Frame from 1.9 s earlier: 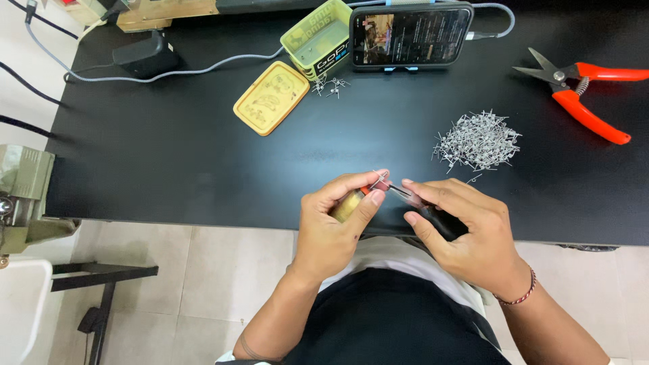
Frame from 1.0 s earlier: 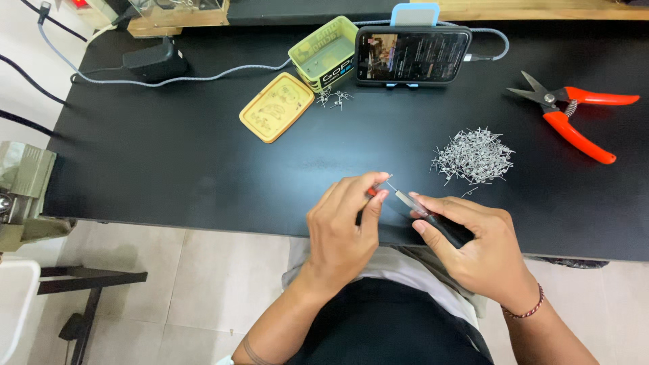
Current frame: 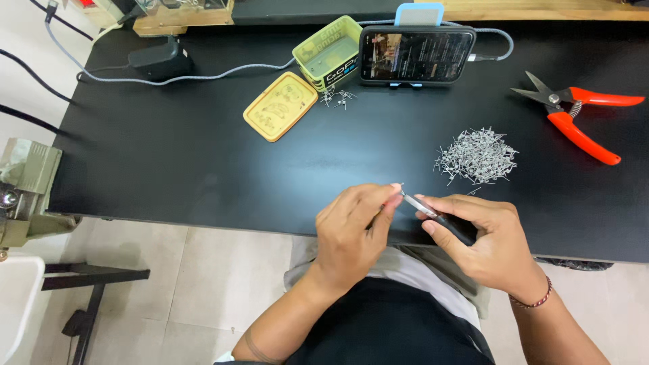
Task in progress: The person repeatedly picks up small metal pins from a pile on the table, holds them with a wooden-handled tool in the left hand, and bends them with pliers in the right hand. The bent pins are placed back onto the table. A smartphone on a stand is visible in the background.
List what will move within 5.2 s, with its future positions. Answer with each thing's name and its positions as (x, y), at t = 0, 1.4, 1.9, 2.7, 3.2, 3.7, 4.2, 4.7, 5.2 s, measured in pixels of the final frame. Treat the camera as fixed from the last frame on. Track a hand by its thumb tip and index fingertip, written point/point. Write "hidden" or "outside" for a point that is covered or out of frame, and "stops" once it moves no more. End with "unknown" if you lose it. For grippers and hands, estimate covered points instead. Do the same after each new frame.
black-handled pliers: (442, 220) (472, 228) (476, 190) (484, 205) (457, 211) (435, 220) (432, 223) (451, 228) (432, 217)
wooden-handled tool with red collar: hidden (359, 210) (348, 184) (386, 233) (367, 211) (357, 210) (354, 212) (354, 209) (356, 204)
small metal pin: hidden hidden hidden (431, 207) (405, 198) (390, 193) (390, 195) (385, 193) (382, 182)
left hand: (394, 195)/(396, 189) (389, 200)/(394, 199) (366, 178)/(347, 140) (415, 225)/(426, 203) (393, 202)/(404, 189) (382, 199)/(387, 192) (383, 199)/(386, 208) (376, 193)/(375, 186) (381, 199)/(382, 178)
right hand: (424, 225)/(418, 199) (446, 232)/(445, 209) (465, 186)/(467, 184) (433, 211)/(446, 210) (427, 227)/(444, 196) (413, 224)/(410, 194) (412, 227)/(407, 198) (428, 232)/(425, 200) (408, 217)/(409, 191)

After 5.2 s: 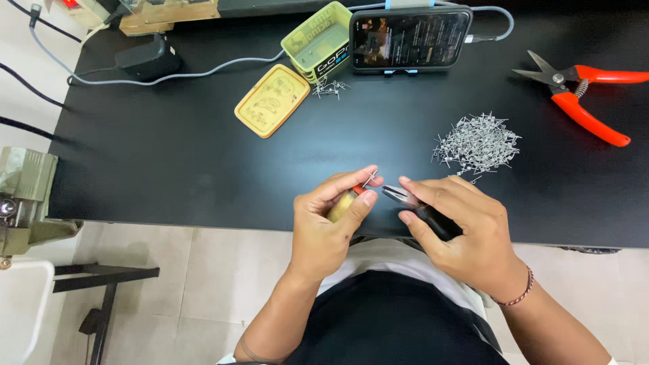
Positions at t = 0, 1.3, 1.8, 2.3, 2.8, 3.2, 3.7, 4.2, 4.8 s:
black-handled pliers: (426, 212) (426, 209) (433, 211) (435, 209) (438, 212) (441, 215) (440, 213) (496, 191) (502, 198)
wooden-handled tool with red collar: (347, 201) (352, 197) (354, 195) (366, 193) (370, 208) (372, 220) (359, 203) (324, 166) (384, 206)
small metal pin: (373, 177) (380, 174) (385, 176) (389, 179) (395, 181) (396, 189) (396, 186) (346, 124) hidden
left hand: (373, 195)/(374, 173) (372, 182)/(375, 167) (376, 186)/(376, 169) (380, 186)/(382, 177) (385, 187)/(388, 180) (379, 194)/(392, 192) (388, 185)/(394, 186) (339, 154)/(310, 104) (411, 205)/(412, 173)
right hand: (402, 212)/(402, 186) (408, 216)/(403, 187) (411, 217)/(408, 189) (415, 215)/(412, 187) (419, 216)/(415, 189) (420, 220)/(415, 194) (421, 220)/(416, 194) (482, 191)/(485, 186) (472, 184)/(469, 188)

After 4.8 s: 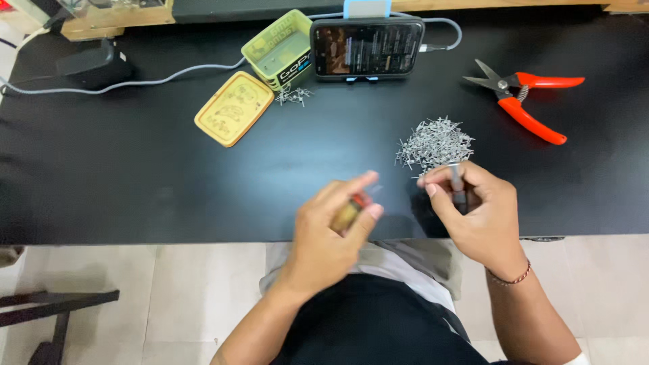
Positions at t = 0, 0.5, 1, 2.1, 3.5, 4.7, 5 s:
black-handled pliers: (459, 197) (437, 202) (400, 213) (409, 216) (398, 214) (405, 214) (403, 215)
wooden-handled tool with red collar: (351, 211) (355, 224) (319, 212) (316, 212) (323, 209) (339, 201) (336, 204)
small metal pin: (419, 179) (390, 196) (353, 189) (349, 192) (353, 184) (361, 185) (358, 191)
left hand: (376, 208)/(376, 177) (384, 212)/(387, 191) (345, 195)/(349, 188) (341, 191)/(335, 184) (350, 197)/(352, 184) (356, 191)/(356, 179) (347, 199)/(356, 189)
right hand: (432, 184)/(430, 189) (389, 201)/(398, 194) (381, 217)/(373, 185) (390, 220)/(383, 190) (378, 214)/(372, 193) (388, 212)/(382, 196) (387, 217)/(381, 201)

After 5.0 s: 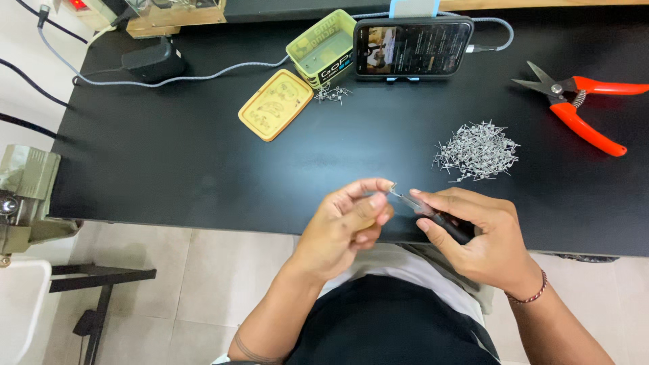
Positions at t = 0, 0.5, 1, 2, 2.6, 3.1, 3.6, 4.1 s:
black-handled pliers: (439, 217) (439, 218) (440, 219) (484, 187) (491, 194) (458, 211) (436, 216) (434, 219)
wooden-handled tool with red collar: (371, 201) (366, 206) (361, 210) (345, 180) (394, 223) (373, 211) (354, 208) (352, 209)
small metal pin: hidden hidden hidden (456, 179) (437, 194) (411, 191) (392, 190) (392, 192)
left hand: (382, 197)/(391, 187) (382, 199)/(390, 194) (389, 195)/(394, 190) (362, 171)/(344, 131) (424, 217)/(432, 194) (403, 199)/(410, 185) (385, 193)/(384, 185) (382, 193)/(389, 203)
right hand: (422, 218)/(416, 201) (420, 222)/(416, 198) (422, 224)/(416, 198) (469, 183)/(475, 186) (441, 198)/(453, 192) (427, 220)/(437, 192) (415, 217)/(412, 199) (418, 219)/(411, 201)

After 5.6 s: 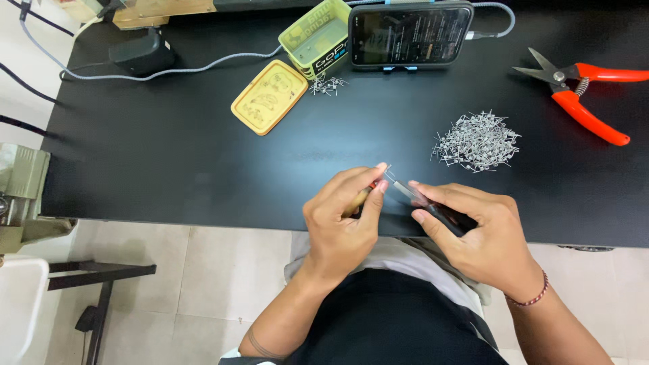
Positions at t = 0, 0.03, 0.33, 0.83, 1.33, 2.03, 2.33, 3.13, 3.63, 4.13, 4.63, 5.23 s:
black-handled pliers: (433, 209) (433, 209) (436, 210) (442, 209) (442, 212) (439, 209) (441, 210) (452, 220) (388, 195) (404, 197) stops
wooden-handled tool with red collar: (359, 199) (358, 199) (359, 194) (360, 197) (371, 216) (360, 209) (356, 206) (359, 214) (371, 263) (354, 191) (401, 191) (385, 189)
red-handled snips: (581, 87) (581, 87) (581, 87) (581, 87) (581, 87) (581, 87) (581, 87) (581, 87) (581, 87) (587, 85) (548, 182) (417, 203)
small metal pin: (388, 173) (388, 173) (389, 175) (392, 180) (394, 185) (396, 180) (395, 185) (397, 199) (392, 280) (354, 152) (404, 145) (407, 151)
left hand: (381, 182)/(383, 169) (380, 182)/(382, 169) (378, 180)/(373, 169) (388, 193)/(391, 176) (382, 191)/(392, 184) (388, 187)/(391, 182) (383, 194)/(391, 182) (386, 200)/(392, 197) (395, 282)/(395, 251) (351, 162)/(351, 157) (399, 160)/(396, 151) (400, 168)/(399, 157)
right hand: (415, 214)/(411, 187) (416, 214)/(412, 187) (417, 217)/(412, 190) (424, 215)/(420, 195) (424, 218)/(418, 194) (423, 215)/(419, 195) (423, 217)/(416, 196) (434, 230)/(424, 198) (390, 208)/(388, 184) (553, 110)/(603, 62) (559, 218)/(506, 173) (416, 230)/(403, 202)

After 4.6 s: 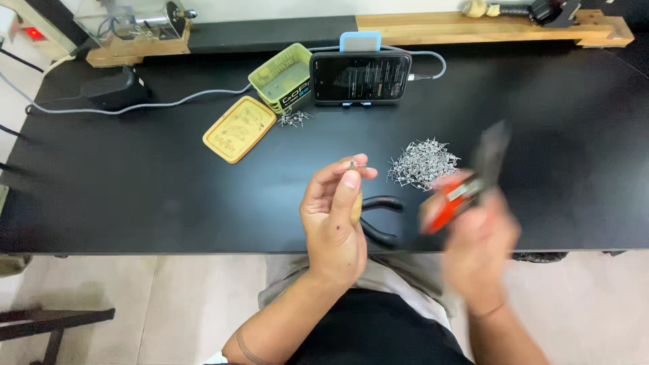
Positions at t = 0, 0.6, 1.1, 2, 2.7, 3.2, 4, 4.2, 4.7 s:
black-handled pliers: (373, 217) (373, 217) (373, 217) (373, 217) (437, 196) (446, 211) (390, 222) stops
wooden-handled tool with red collar: (356, 205) (341, 203) (336, 201) (280, 197) (286, 196) (350, 236) (308, 218) (309, 219) (312, 214)
red-handled snips: (467, 190) (370, 214) (381, 213) (521, 160) stops
small metal pin: hidden hidden hidden hidden hidden (391, 205) (342, 193) stops
left hand: (352, 177)/(350, 171) (352, 184)/(352, 175) (352, 181)/(354, 172) (294, 194)/(295, 179) (304, 192)/(303, 176) (383, 227)/(386, 207) (335, 201)/(339, 193) (338, 203)/(339, 196) (336, 198)/(337, 209)
right hand: (473, 216)/(439, 186) (369, 236)/(361, 215) (375, 227)/(367, 223) (452, 171)/(463, 149) (424, 196)/(418, 185) (395, 201)/(397, 194) (366, 226)/(361, 193) (366, 227)/(361, 196) (365, 230)/(356, 200)

